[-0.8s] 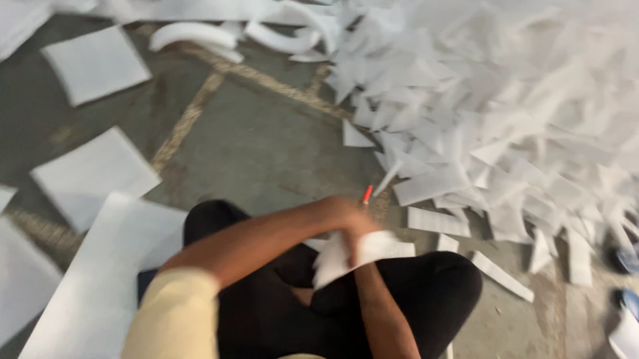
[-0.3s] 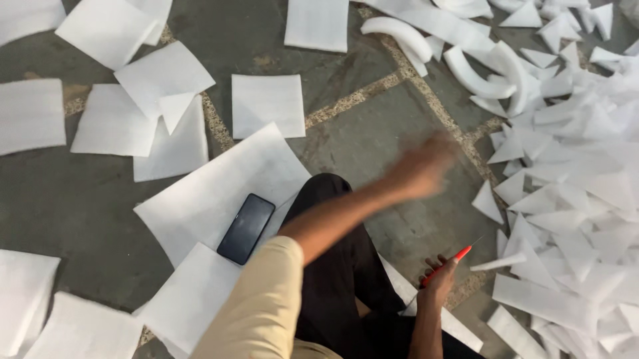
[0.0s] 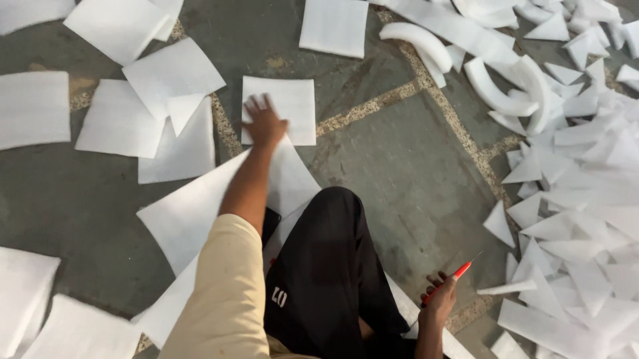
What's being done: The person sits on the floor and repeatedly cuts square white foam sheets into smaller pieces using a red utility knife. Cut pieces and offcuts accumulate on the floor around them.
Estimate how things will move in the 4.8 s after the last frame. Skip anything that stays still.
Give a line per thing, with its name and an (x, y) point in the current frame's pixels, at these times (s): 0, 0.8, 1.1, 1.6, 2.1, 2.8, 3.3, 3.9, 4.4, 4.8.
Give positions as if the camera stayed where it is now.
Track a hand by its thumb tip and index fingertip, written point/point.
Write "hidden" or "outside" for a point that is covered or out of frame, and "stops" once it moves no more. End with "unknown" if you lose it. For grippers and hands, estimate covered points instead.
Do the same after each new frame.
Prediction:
red utility knife: (454, 276) (456, 281) (444, 273) (429, 204) (425, 186) (411, 282) (428, 210) (425, 210) (414, 281) (431, 213)
square white foam sheet: (280, 110) (419, 209) (412, 227) (420, 215) (415, 212) (425, 214) (420, 213) (419, 213) (428, 216) (424, 216)
left hand: (288, 121)/(263, 92) (397, 183)/(401, 164) (387, 238)/(404, 207) (398, 234)/(411, 197) (397, 225)/(408, 195) (403, 228)/(401, 217) (400, 217)/(411, 196) (400, 218)/(410, 197) (406, 238)/(408, 206) (404, 238)/(412, 201)
right hand: (455, 276)/(438, 271) (432, 286)/(441, 282) (429, 283)/(441, 275) (420, 224)/(433, 204) (422, 203)/(428, 186) (407, 308)/(416, 285) (422, 229)/(433, 210) (423, 225)/(427, 207) (411, 303)/(421, 284) (426, 230)/(436, 213)

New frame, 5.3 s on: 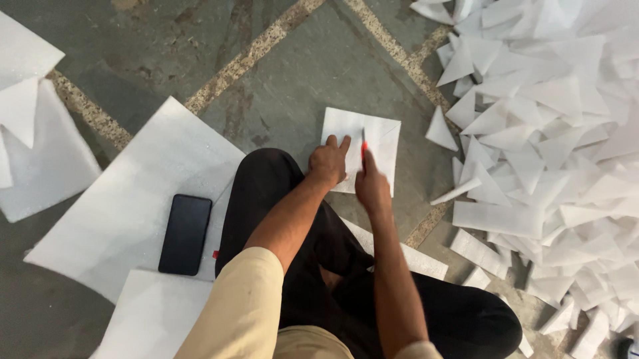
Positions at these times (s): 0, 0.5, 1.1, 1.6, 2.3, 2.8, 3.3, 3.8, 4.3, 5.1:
red utility knife: (364, 151) (355, 234) (368, 146) (365, 165) (403, 191) (403, 194) (387, 189) (369, 208) (358, 203) (409, 213)
square white foam sheet: (359, 152) (361, 154) (360, 153) (361, 155) (367, 173) (368, 191) (363, 187) (350, 204) (336, 210) (353, 279)
left hand: (347, 178)/(346, 134) (342, 164)/(342, 159) (345, 167)/(352, 136) (348, 170)/(353, 138) (346, 163)/(339, 142) (361, 169)/(357, 158) (361, 180)/(365, 168) (355, 187)/(357, 173) (334, 208)/(329, 183) (356, 297)/(375, 267)
right hand: (362, 170)/(367, 146) (357, 262)/(363, 237) (365, 168)/(374, 145) (364, 184)/(367, 161) (391, 207)/(395, 200) (387, 200)/(382, 203) (369, 197)/(366, 191) (352, 213)/(369, 201) (346, 219)/(368, 210) (396, 208)/(386, 207)

